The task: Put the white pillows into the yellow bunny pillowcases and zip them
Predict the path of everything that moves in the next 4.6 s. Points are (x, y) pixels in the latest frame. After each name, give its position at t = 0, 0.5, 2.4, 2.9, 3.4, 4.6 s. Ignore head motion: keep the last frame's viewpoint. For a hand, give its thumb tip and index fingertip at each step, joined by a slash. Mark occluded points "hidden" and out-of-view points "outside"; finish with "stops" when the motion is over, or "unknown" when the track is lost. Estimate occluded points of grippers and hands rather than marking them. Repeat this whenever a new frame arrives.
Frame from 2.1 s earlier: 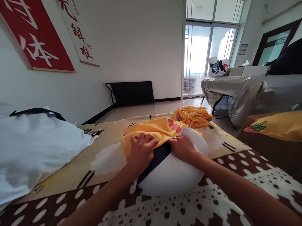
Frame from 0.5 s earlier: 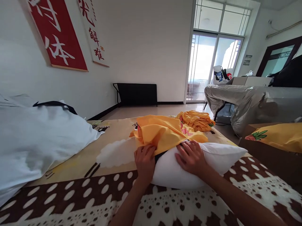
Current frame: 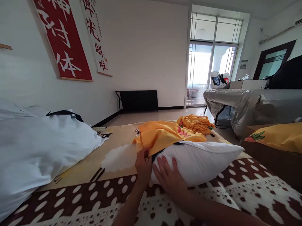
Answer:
white pillow: (193, 163) (210, 149) (200, 160) (192, 162) (204, 162) (174, 165)
yellow bunny pillowcase: (163, 136) (171, 128) (128, 139) (119, 141) (124, 148) (109, 135)
left hand: (149, 153)/(150, 149) (179, 148)/(180, 149) (189, 141)/(189, 142) (184, 143)/(185, 144) (187, 156)/(187, 157) (187, 120)/(189, 118)
right hand: (159, 178)/(154, 165) (182, 147)/(183, 146) (181, 141)/(178, 143) (187, 152)/(193, 140) (185, 145)/(186, 146) (183, 153)/(188, 131)

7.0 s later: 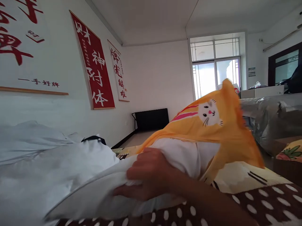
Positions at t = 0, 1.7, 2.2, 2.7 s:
white pillow: (151, 173) hidden (199, 172) (206, 167)
yellow bunny pillowcase: (208, 126) (198, 150) (193, 152) (192, 152)
left hand: (150, 184)/(151, 193) (161, 165)/(164, 168) (160, 165)/(164, 166) (168, 168)/(171, 167)

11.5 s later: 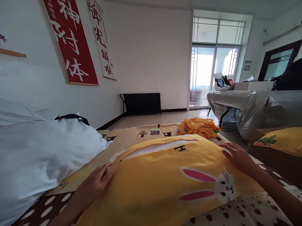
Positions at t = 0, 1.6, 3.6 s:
yellow bunny pillowcase: (172, 179) (165, 168) (162, 159)
left hand: (114, 171)/(114, 165) (123, 123)/(100, 133) (110, 134)/(111, 140)
right hand: (223, 151)/(218, 147) (199, 127)/(212, 133) (223, 123)/(224, 123)

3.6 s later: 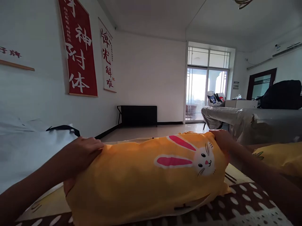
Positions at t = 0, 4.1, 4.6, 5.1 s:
yellow bunny pillowcase: (151, 176) (171, 200) (171, 200) (175, 198)
right hand: (211, 139)/(212, 140) (246, 185)/(247, 194) (247, 192)/(250, 200) (206, 194)/(204, 194)

